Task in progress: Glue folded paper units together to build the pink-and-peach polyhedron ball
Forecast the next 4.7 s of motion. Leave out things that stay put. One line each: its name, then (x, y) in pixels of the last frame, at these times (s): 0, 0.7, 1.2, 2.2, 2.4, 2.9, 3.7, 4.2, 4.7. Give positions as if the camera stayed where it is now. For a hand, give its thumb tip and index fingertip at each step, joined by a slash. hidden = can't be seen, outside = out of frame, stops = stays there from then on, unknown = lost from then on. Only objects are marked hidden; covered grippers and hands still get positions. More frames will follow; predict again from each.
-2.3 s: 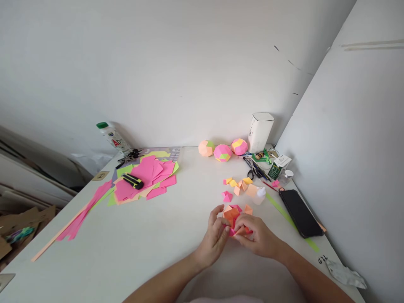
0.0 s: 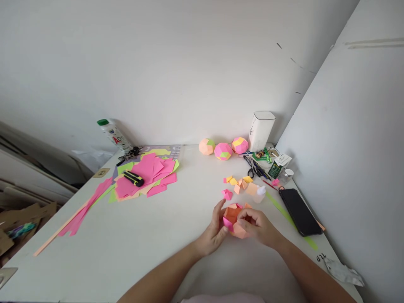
unfinished pink-and-peach paper ball: (236, 222) (239, 235) (238, 235) (236, 230) (234, 231) (232, 230) (230, 233) (231, 233) (234, 233)
left hand: (227, 227)/(225, 200) (241, 266)/(235, 214) (243, 264)/(235, 216) (238, 251)/(225, 202) (237, 249)/(229, 205) (234, 247)/(231, 208) (234, 249)/(234, 211) (234, 249)/(234, 212) (231, 240)/(233, 210)
right hand: (238, 219)/(241, 226) (237, 217)/(241, 224) (235, 219)/(241, 227) (237, 216)/(241, 225) (238, 217)/(241, 225) (237, 220)/(241, 227) (234, 227)/(240, 233) stops

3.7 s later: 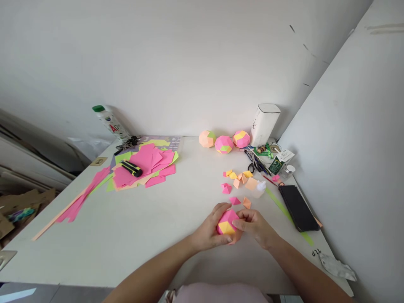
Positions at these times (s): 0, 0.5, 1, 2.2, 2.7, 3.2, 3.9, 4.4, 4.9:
unfinished pink-and-peach paper ball: (229, 226) (229, 227) (232, 226) (234, 231) (234, 233) (231, 240) (232, 244) stops
left hand: (232, 242)/(233, 206) (232, 242)/(233, 206) (229, 234)/(232, 204) (232, 240)/(236, 218) (232, 243)/(235, 220) (225, 222)/(231, 227) (226, 221)/(231, 232) stops
right hand: (233, 221)/(238, 227) (233, 221)/(235, 225) (233, 222)/(237, 226) (232, 232)/(231, 230) (230, 231)/(237, 232) (229, 233)/(237, 234) (229, 232)/(235, 228) (228, 232)/(236, 230) (229, 240)/(231, 229)

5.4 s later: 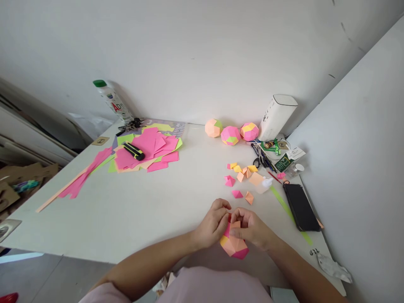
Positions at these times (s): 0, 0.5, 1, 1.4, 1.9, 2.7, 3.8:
unfinished pink-and-peach paper ball: (234, 239) (235, 239) (237, 218) (233, 215) (230, 215) (229, 213) (232, 209)
right hand: (230, 232)/(235, 223) (229, 229)/(234, 224) (244, 208)/(249, 210) (239, 213)/(244, 214) (236, 214)/(238, 214) (234, 216)/(235, 215) (243, 212)/(252, 211)

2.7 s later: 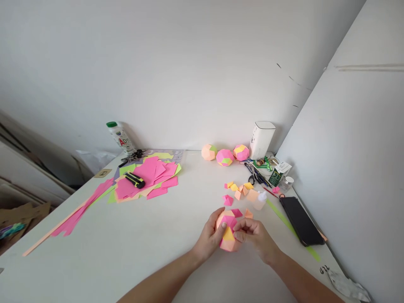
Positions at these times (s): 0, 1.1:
left hand: (225, 220)/(224, 209) (206, 202)/(218, 201)
right hand: (234, 232)/(235, 232) (242, 227)/(251, 226)

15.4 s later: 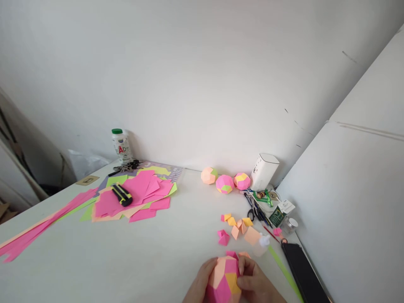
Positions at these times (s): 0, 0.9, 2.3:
unfinished pink-and-peach paper ball: (223, 282) (229, 283) outside
left hand: outside/(219, 261) outside/(222, 261) outside
right hand: (241, 285)/(243, 276) (238, 287)/(239, 271) (241, 268)/(242, 271)

